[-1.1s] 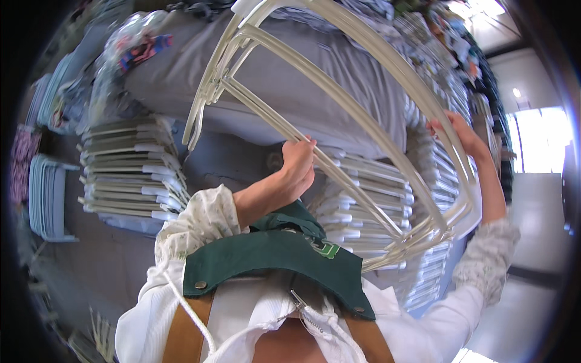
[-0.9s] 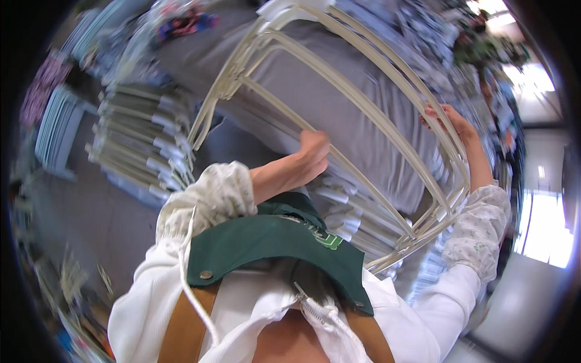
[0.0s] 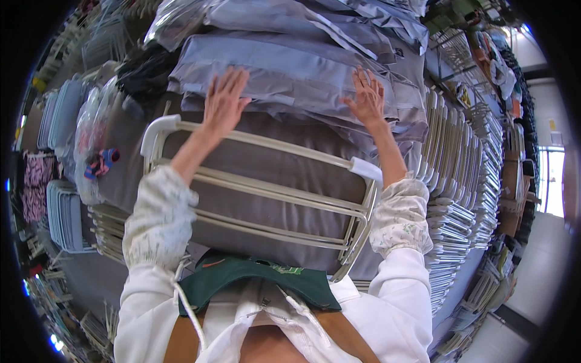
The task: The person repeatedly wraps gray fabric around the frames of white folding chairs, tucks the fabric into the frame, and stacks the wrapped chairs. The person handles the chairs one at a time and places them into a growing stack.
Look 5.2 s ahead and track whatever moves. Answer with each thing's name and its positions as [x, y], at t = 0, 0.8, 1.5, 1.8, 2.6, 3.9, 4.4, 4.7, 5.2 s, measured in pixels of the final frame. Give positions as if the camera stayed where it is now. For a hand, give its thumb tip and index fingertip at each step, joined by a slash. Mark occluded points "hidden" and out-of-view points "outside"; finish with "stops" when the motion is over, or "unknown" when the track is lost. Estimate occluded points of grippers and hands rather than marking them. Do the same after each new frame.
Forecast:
gray fabric cover: [290, 80] [248, 104] [239, 273] [243, 258] [234, 262] [197, 250] [197, 248] [211, 244] [254, 252]
left hand: [240, 101]/[243, 84] [107, 58]/[110, 46] [182, 232]/[179, 228] [182, 207]/[180, 207] [251, 245]/[255, 238] [175, 221]/[172, 218] [164, 220]/[167, 213] [176, 206]/[177, 204] [164, 198]/[165, 201]
right hand: [344, 100]/[346, 78] [421, 149]/[433, 135] [326, 265]/[327, 263] [342, 240]/[343, 232] [252, 235]/[258, 232] [166, 208]/[178, 211] [181, 214]/[179, 211] [184, 213]/[196, 212] [333, 246]/[337, 230]

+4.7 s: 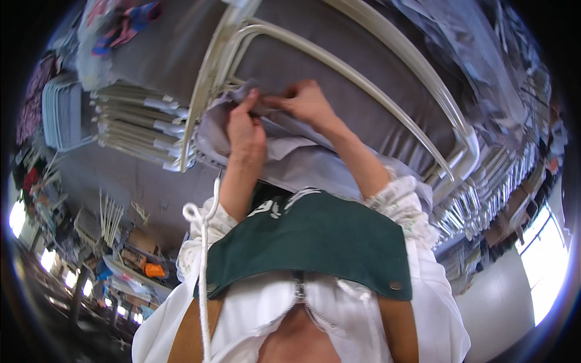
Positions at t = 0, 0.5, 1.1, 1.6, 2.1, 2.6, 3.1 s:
gray fabric cover: [304, 156] [339, 171] [338, 179] [345, 181] [367, 187] [350, 179] [332, 167]
left hand: [250, 91]/[249, 87] [224, 76]/[220, 79] [374, 215]/[381, 206] [383, 221]/[377, 218] [418, 201]/[418, 192] [418, 188]/[416, 186] [232, 95]/[238, 82]
right hand: [268, 103]/[283, 105] [413, 189]/[419, 174] [408, 194]/[410, 189] [404, 179]/[406, 179] [423, 209]/[427, 206] [417, 203]/[421, 192] [416, 185]/[418, 173]

